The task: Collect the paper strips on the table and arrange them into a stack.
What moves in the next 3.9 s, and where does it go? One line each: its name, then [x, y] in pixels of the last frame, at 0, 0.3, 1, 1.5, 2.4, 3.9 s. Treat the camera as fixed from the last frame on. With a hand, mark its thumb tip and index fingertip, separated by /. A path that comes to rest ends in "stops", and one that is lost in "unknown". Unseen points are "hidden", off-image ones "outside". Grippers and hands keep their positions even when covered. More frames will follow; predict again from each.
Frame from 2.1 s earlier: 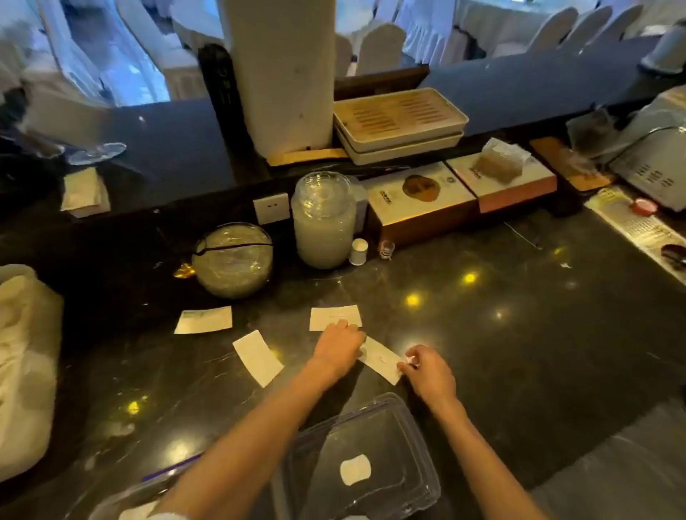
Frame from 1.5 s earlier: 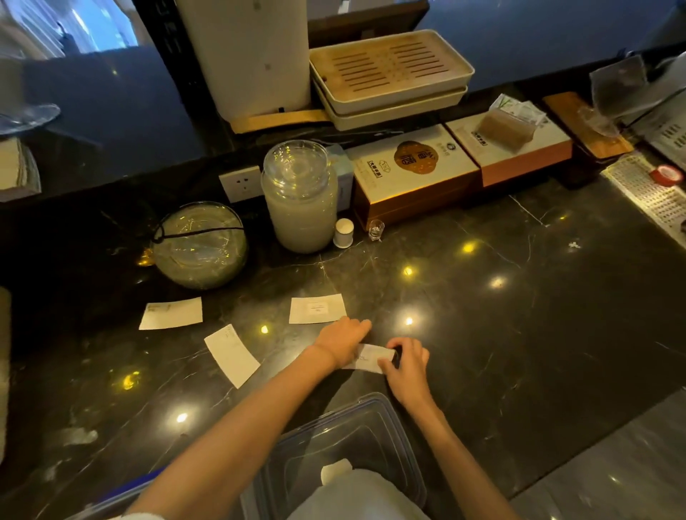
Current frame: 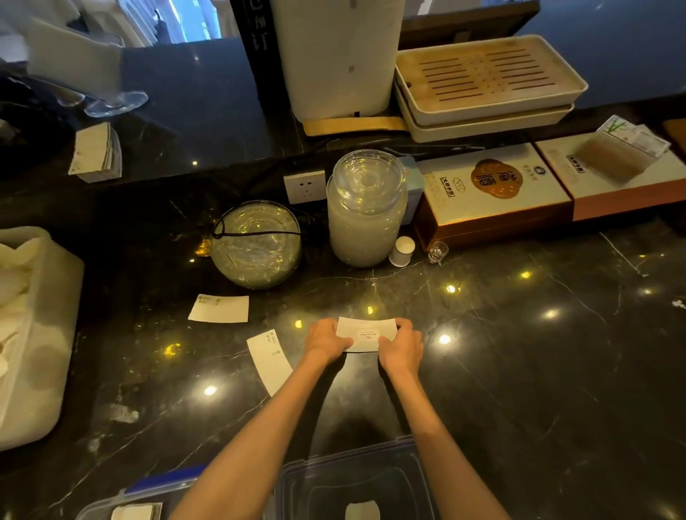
white paper strip stack: [366, 333] [331, 345] [275, 359] [256, 367] [221, 312] [244, 359]
white paper strip: [219, 309] [219, 309] [219, 309] [219, 309] [229, 333] hidden
left hand: [350, 341]/[343, 335] [307, 335]/[312, 330] [270, 350]/[257, 323] [243, 372]/[241, 351] [212, 321]/[196, 300] [228, 369]/[236, 355]
right hand: [385, 339]/[393, 323] [343, 358]/[355, 350] [280, 368]/[296, 352] [266, 378]/[269, 360] [239, 314]/[249, 299] [261, 364]/[258, 334]

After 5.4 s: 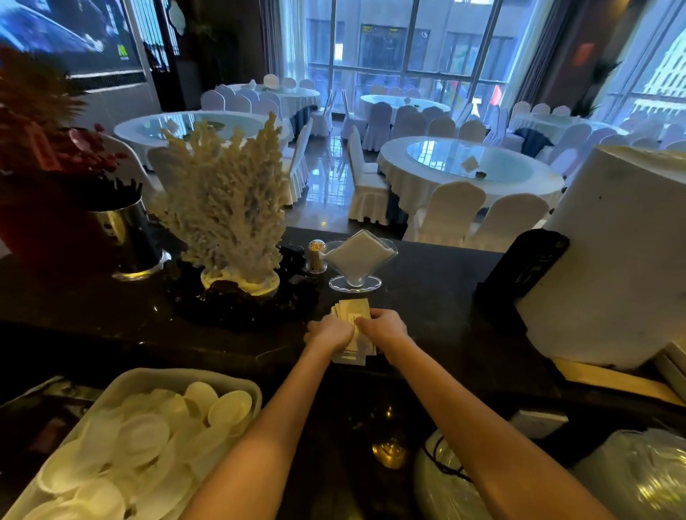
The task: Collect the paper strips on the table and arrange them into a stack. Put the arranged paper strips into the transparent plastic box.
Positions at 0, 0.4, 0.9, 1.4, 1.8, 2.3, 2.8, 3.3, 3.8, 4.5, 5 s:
white paper strip stack: [354, 324] [363, 357] outside outside outside outside outside outside outside hidden hidden
left hand: [342, 330]/[333, 327] [363, 357]/[355, 350] outside outside outside outside outside outside outside unknown
right hand: [356, 319]/[364, 312] [369, 348]/[372, 360] outside outside outside outside outside outside outside unknown

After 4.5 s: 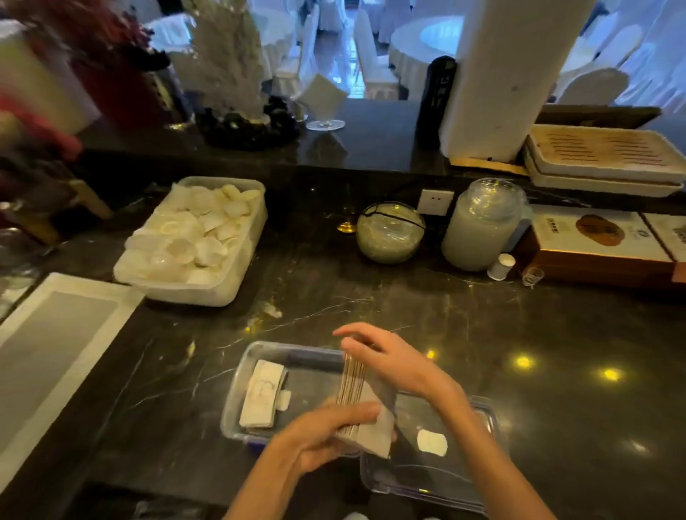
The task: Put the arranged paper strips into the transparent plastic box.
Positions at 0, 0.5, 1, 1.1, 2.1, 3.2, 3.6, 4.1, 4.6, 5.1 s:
white paper strip stack: [367, 407] [282, 440] [240, 432] [246, 426] [269, 396] [279, 380] [302, 387] [305, 392] [302, 393] [296, 395]
left hand: [380, 420]/[375, 401] [290, 466]/[303, 430] [232, 424]/[260, 430] [234, 415]/[264, 423] [265, 369]/[286, 357] [281, 349]/[298, 336] [257, 358]/[254, 330] [250, 364]/[254, 337] [252, 363]/[251, 335] [281, 390]/[291, 378]
right hand: [341, 340]/[330, 331] [255, 412]/[268, 387] [254, 463]/[237, 370] [255, 446]/[237, 368] [232, 409]/[267, 388] [253, 387]/[310, 334] [281, 405]/[326, 369] [284, 402]/[313, 388] [272, 399]/[328, 382] [309, 373]/[295, 386]

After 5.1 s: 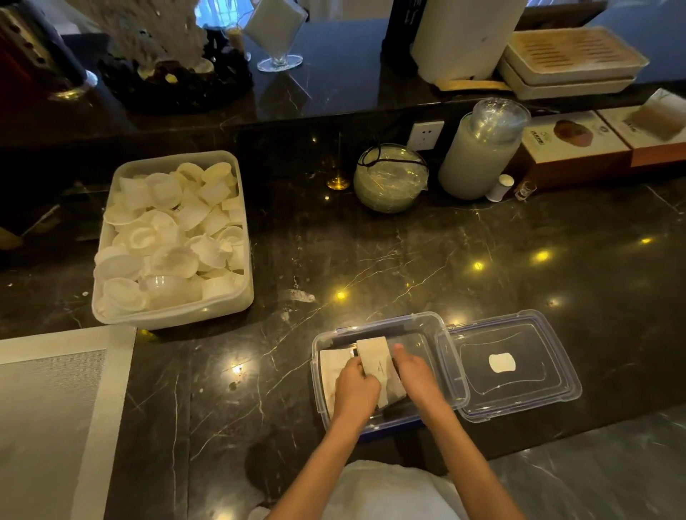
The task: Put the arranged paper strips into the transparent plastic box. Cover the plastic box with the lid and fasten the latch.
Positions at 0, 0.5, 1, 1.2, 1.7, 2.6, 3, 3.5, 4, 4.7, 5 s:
white paper strip stack: [378, 369] [380, 368] [378, 367] [380, 368] [403, 361] stops
clear plastic lid with label: [505, 363] [505, 363] [505, 363] [505, 363] [505, 363] [533, 362] [554, 338] [490, 347] [386, 373] stops
left hand: [373, 371]/[372, 355] [380, 382]/[381, 369] [381, 382]/[381, 369] [379, 379]/[380, 365] [333, 386]/[330, 365] [515, 374]/[492, 335] [526, 339]/[503, 324] [440, 350]/[420, 331] [331, 385]/[330, 364] [328, 375]/[312, 354] [330, 379]/[305, 325]
right hand: [395, 345]/[379, 361] [395, 343]/[382, 368] [393, 343]/[374, 360] [397, 343]/[379, 361] [455, 340]/[446, 339] [603, 359]/[597, 356] [630, 350]/[622, 341] [560, 327]/[555, 311] [448, 346]/[440, 329] [448, 344]/[443, 330] [449, 347]/[452, 328]

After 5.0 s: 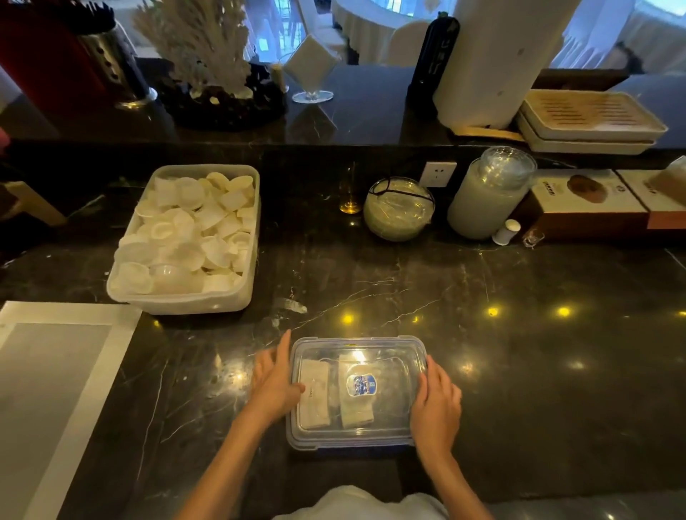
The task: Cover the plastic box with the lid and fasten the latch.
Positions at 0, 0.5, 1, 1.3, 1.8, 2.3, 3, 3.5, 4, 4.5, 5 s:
clear plastic box with blue latches: [358, 395] [380, 377] [389, 372] [390, 372] [389, 372] [390, 373] [362, 364] [357, 357] [364, 321] [364, 306] [358, 267]
clear plastic lid with label: [359, 389] [382, 372] [390, 367] [391, 367] [390, 367] [391, 367] [364, 359] [357, 353] [365, 317] [365, 300] [359, 261]
left hand: [301, 388]/[288, 332] [341, 390]/[330, 391] [360, 368]/[340, 359] [361, 370]/[342, 356] [361, 363]/[350, 355] [361, 364]/[346, 355] [365, 395]/[352, 394] [330, 403]/[311, 405] [317, 344]/[305, 331] [353, 353]/[343, 313] [343, 311]/[338, 272]
right hand: [422, 377]/[429, 359] [397, 305]/[404, 285] [419, 354]/[454, 337] [414, 384]/[458, 367] [414, 385]/[456, 370] [424, 384]/[441, 367] [401, 331]/[394, 316] [413, 333]/[430, 312] [416, 329]/[417, 308] [392, 343]/[401, 308] [383, 294]/[392, 265]

